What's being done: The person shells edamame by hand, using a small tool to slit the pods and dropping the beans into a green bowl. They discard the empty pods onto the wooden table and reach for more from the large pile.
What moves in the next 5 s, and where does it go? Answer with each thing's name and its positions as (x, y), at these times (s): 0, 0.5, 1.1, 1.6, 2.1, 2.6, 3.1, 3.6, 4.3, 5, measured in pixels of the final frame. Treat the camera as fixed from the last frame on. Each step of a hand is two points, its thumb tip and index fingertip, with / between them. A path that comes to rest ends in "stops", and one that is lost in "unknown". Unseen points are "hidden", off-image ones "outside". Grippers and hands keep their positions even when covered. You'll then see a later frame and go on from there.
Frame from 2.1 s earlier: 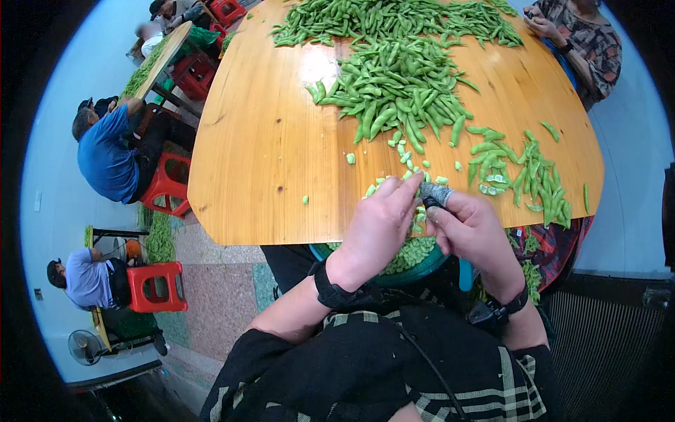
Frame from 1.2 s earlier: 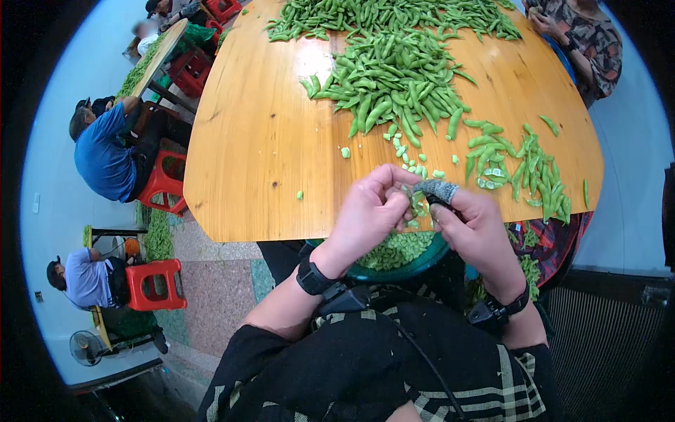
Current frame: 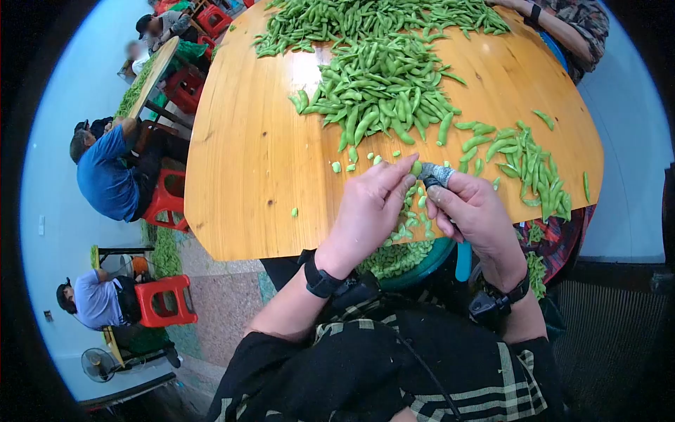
small knife with turquoise handle: (447, 214) (442, 227) (450, 205) (435, 223) (431, 225) (439, 219) (431, 218) (432, 221) (433, 222) (442, 211)
green edamame pod: (415, 170) (413, 186) (402, 190) (401, 187) (398, 192) (403, 188) (401, 192) (401, 191) (402, 190) (407, 191)
left hand: (409, 184)/(415, 155) (409, 201)/(413, 176) (401, 184)/(411, 168) (402, 198)/(403, 169) (396, 202)/(400, 177) (394, 189)/(403, 183) (394, 181)/(404, 170) (402, 204)/(403, 172) (401, 205)/(404, 174) (402, 186)/(418, 174)
right hand: (431, 190)/(427, 202) (427, 198)/(417, 203) (435, 184)/(431, 190) (415, 208)/(414, 216) (413, 206)/(407, 209) (422, 203)/(410, 198) (416, 209)/(415, 210) (417, 213)/(415, 220) (416, 214)/(412, 216) (429, 203)/(416, 191)

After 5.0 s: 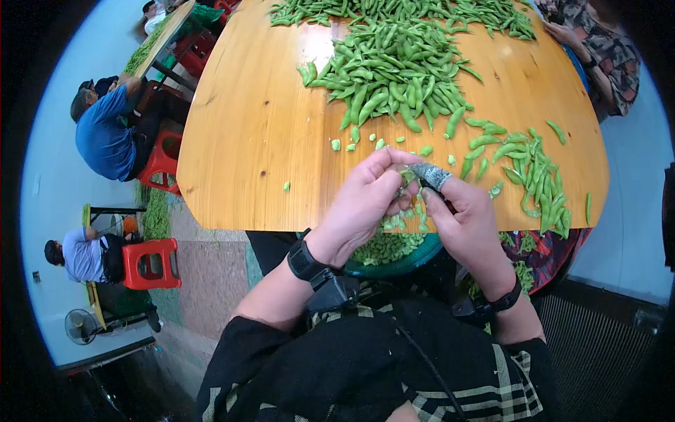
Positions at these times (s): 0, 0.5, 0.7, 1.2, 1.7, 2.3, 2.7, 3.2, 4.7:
small knife with turquoise handle: (440, 206) (523, 191) (504, 193) (461, 219) (439, 224) (435, 224) (427, 222) (415, 215) (446, 194)
short green edamame pod: (426, 151) (426, 151) (428, 147) (433, 177) (410, 179) (403, 180) (399, 180) (388, 169) hidden
heap of shelled edamame beans: (406, 209) (380, 173) (358, 163) (358, 163) (358, 163) (358, 163) (358, 163) (358, 163) (391, 189)
left hand: (402, 174)/(421, 164) (418, 168)/(419, 155) (426, 159)/(427, 144) (431, 186)/(430, 172) (410, 190)/(408, 178) (401, 190)/(400, 175) (394, 191)/(394, 177) (385, 177)/(382, 172) (374, 193)/(384, 170)
right hand: (428, 195)/(416, 181) (517, 186)/(513, 172) (500, 187)/(494, 170) (446, 200)/(441, 210) (425, 198)/(415, 196) (415, 197)/(407, 195) (408, 202)/(401, 202) (398, 188)/(391, 197) (424, 186)/(429, 180)

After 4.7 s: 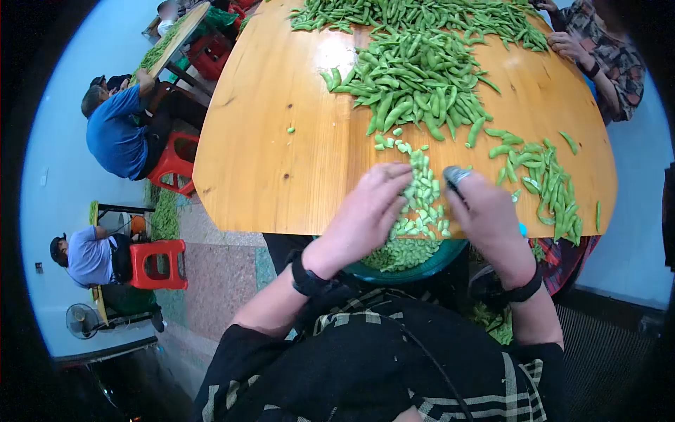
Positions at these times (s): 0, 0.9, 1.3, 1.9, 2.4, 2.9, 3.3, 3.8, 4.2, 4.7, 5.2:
small knife with turquoise handle: (469, 200) (464, 231) (456, 235) (451, 242) (522, 178) (484, 205) (465, 232) (466, 227) (543, 198) (540, 195) (556, 198)
green edamame pod: hidden (431, 185) (428, 193) (419, 191) (510, 143) hidden hidden hidden hidden hidden hidden
green edamame pod: hidden hidden hidden hidden (452, 191) (459, 182) (429, 193) (438, 205) (530, 181) hidden hidden
left hand: (402, 199)/(412, 176) (428, 197)/(428, 180) (424, 207)/(428, 189) (420, 200)/(418, 194) (403, 188)/(405, 178) (411, 197)/(415, 186) (434, 206)/(436, 186) (437, 217)/(441, 196) (388, 189)/(386, 180) (291, 155)/(280, 137) (359, 179)/(357, 151)
right hand: (449, 193)/(454, 188) (446, 207)/(436, 211) (440, 215)/(432, 218) (435, 207)/(424, 211) (506, 168)/(507, 157) (460, 196)/(474, 193) (449, 205)/(438, 201) (447, 208)/(443, 207) (530, 188)/(534, 179) (527, 190)/(539, 191) (549, 187)/(558, 194)

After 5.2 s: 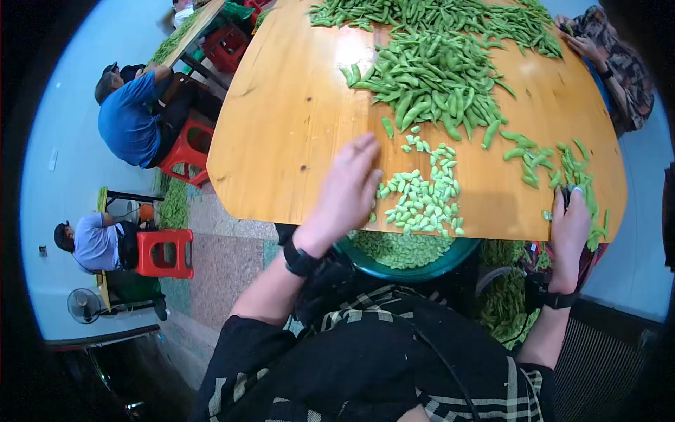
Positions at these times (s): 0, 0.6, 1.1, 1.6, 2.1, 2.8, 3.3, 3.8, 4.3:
small knife with turquoise handle: (566, 203) (566, 203) (565, 203) (565, 204) (533, 215) (479, 223) (476, 226) (482, 209) (495, 199)
green edamame pod: hidden hidden hidden hidden hidden (452, 174) (449, 179) (443, 169) (416, 151)
heap of shelled edamame beans: (424, 194) (436, 198) (433, 223) (410, 260) (413, 250) stops
left hand: (377, 173)/(376, 146) (438, 158)/(448, 144) (469, 203)/(473, 201) (448, 269)/(450, 266) (419, 117)/(416, 106) (441, 188)/(452, 164) (446, 193)/(453, 165) (440, 163)/(452, 155) (404, 136)/(421, 126)

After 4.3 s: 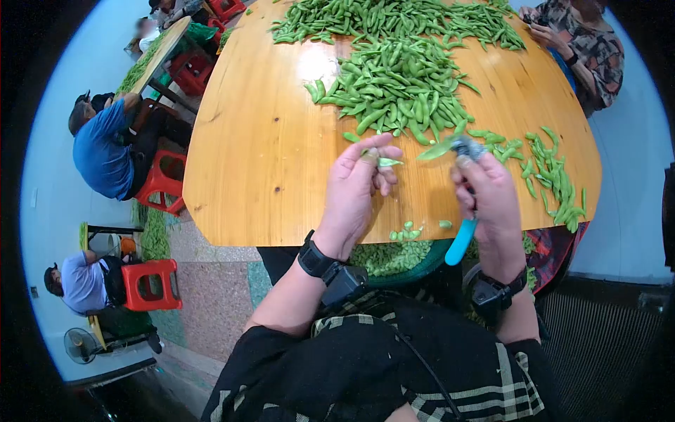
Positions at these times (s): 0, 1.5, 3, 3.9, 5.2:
small knife with turquoise handle: (468, 198) (468, 178) (520, 217) (457, 219) (460, 221)
green edamame pod: (386, 161) (427, 157) hidden hidden hidden
green edamame pod: hidden hidden hidden (412, 155) (410, 175)
left hand: (373, 149)/(388, 137) (396, 165)/(405, 167) (406, 144)/(419, 133) (407, 168)/(406, 152) (395, 168)/(411, 167)
right hand: (456, 162)/(449, 160) (447, 164)/(462, 169) (517, 207)/(512, 190) (444, 185)/(431, 176) (437, 184)/(435, 193)

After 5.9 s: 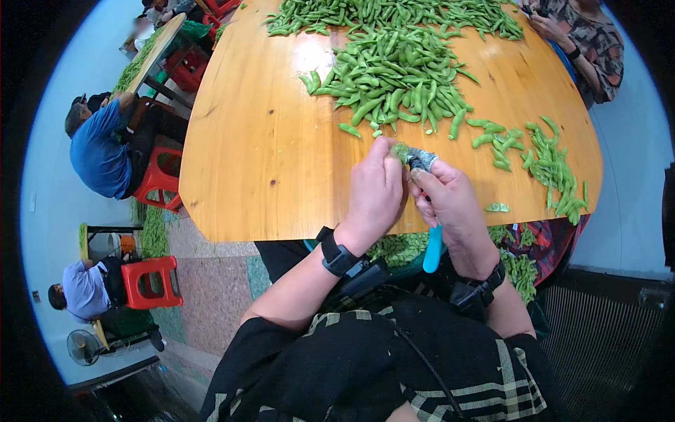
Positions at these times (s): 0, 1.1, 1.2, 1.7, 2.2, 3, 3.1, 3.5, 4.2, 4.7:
small knife with turquoise handle: (430, 209) (455, 192) (468, 183) (447, 189) (431, 200) (449, 195) (454, 195) (513, 192) (445, 207) (443, 213)
green edamame pod: (400, 154) (389, 151) (371, 150) (416, 166) (405, 182) (423, 169) (426, 170) (481, 167) (488, 160) (488, 160)
green edamame pod: hidden hidden hidden hidden hidden hidden hidden hidden (406, 155) (413, 167)
left hand: (395, 149)/(399, 149) (366, 133)/(389, 131) (354, 130)/(377, 124) (413, 158)/(417, 157) (416, 158)/(415, 166) (409, 171)/(426, 165) (409, 178)/(424, 167) (397, 202)/(415, 193) (403, 164)/(409, 153) (408, 179)/(419, 149)
right hand: (414, 171)/(410, 182) (442, 155)/(434, 153) (454, 147)/(446, 144) (417, 162)/(415, 166) (407, 162)/(410, 174) (431, 155)/(435, 163) (436, 158)/(440, 168) (497, 168)/(495, 170) (425, 179)/(417, 183) (425, 190)/(418, 193)

